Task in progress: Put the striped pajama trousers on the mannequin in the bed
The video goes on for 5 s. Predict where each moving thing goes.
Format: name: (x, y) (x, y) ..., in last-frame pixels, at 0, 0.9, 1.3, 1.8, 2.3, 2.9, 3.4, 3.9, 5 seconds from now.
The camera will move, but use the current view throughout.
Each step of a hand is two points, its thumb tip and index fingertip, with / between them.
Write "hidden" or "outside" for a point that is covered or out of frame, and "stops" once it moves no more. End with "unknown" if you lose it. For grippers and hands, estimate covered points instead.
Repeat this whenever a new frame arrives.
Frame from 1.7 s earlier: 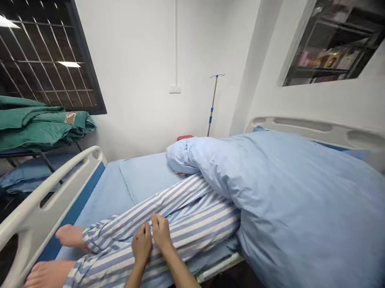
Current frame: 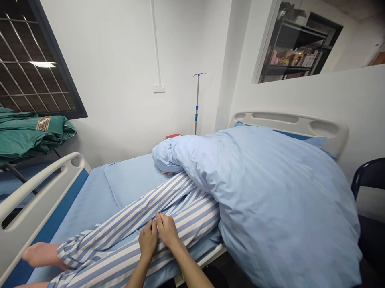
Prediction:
left hand: (154, 222)/(157, 230) (165, 217)/(168, 223) (168, 215)/(172, 220) (151, 223)/(151, 234) (88, 258)/(87, 270) (81, 248)/(82, 261) (98, 253)/(101, 256) (111, 246)/(115, 249) (129, 232)/(131, 241)
right hand: (159, 215)/(157, 225) (170, 210)/(169, 220) (172, 208)/(171, 219) (179, 208)/(179, 214) (173, 208)/(173, 216) (88, 256)/(87, 268) (102, 244)/(101, 258) (112, 237)/(110, 250) (135, 224)/(134, 237)

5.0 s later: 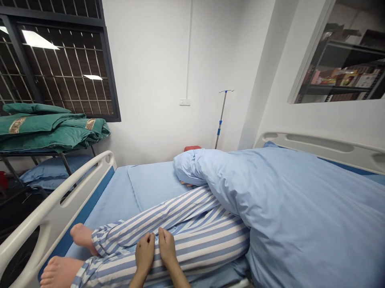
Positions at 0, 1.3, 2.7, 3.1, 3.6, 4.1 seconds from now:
left hand: (153, 234)/(154, 244) (174, 231)/(177, 236) (116, 244)/(119, 252) (116, 249)/(118, 248) (114, 246)/(118, 245) (123, 238)/(129, 242)
right hand: (161, 228)/(158, 241) (180, 225)/(178, 236) (199, 224)/(197, 230) (162, 235)/(161, 246) (117, 246)/(113, 259) (129, 238)/(125, 252)

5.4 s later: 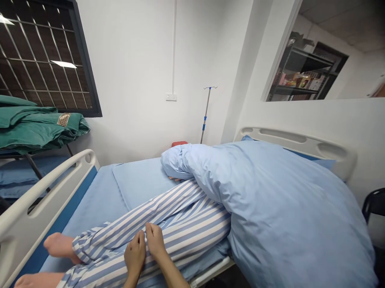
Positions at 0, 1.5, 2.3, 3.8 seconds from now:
left hand: (142, 232)/(146, 237) (176, 217)/(177, 228) (180, 223)/(183, 231) (93, 254)/(93, 266)
right hand: (148, 221)/(147, 235) (185, 217)/(181, 227) (189, 214)/(188, 220) (99, 243)/(98, 239)

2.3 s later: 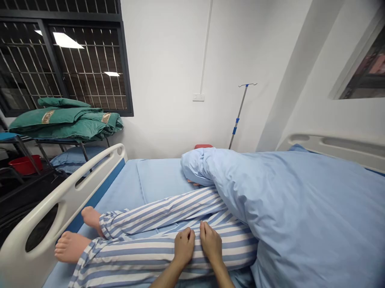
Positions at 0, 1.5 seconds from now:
left hand: (191, 230)/(194, 240) (111, 232)/(110, 242)
right hand: (202, 224)/(201, 230) (117, 224)/(117, 220)

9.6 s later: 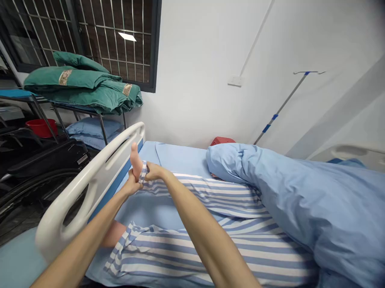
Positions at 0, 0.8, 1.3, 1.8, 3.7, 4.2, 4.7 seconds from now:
mannequin leg in striped pajama trousers: (189, 254) (189, 254) (197, 256) (195, 255) (207, 253) (205, 253) (313, 235)
mannequin leg in striped pajama trousers: (196, 190) (189, 199) (194, 207) stops
left hand: (143, 186)/(136, 169) (137, 195)/(128, 192) (102, 252)/(100, 249) (122, 253)/(119, 232) (129, 229)/(129, 221) (131, 233)/(124, 222) (313, 133)/(293, 61)
right hand: (145, 180)/(143, 168) (140, 203)/(142, 186) (126, 257)/(132, 227) (127, 251)/(134, 227) (129, 246)/(137, 218) (127, 250)/(136, 220) (267, 156)/(249, 146)

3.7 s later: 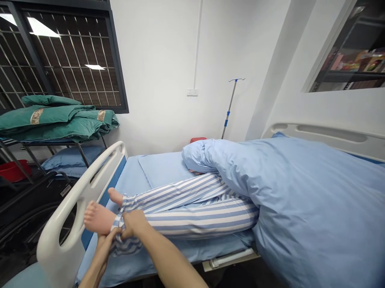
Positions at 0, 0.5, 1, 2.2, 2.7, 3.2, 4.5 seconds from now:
mannequin leg in striped pajama trousers: (177, 222) (174, 220) (187, 173) (181, 233) (182, 220) (190, 169) (179, 220)
left hand: (119, 226)/(118, 221) (120, 226)/(114, 221) (166, 133)/(143, 116) unknown
right hand: (121, 238)/(125, 218) (119, 239)/(124, 218) (164, 145)/(159, 143) (125, 252)/(126, 235) (123, 234)/(124, 216) (170, 143)/(165, 137) (116, 228)/(122, 211)

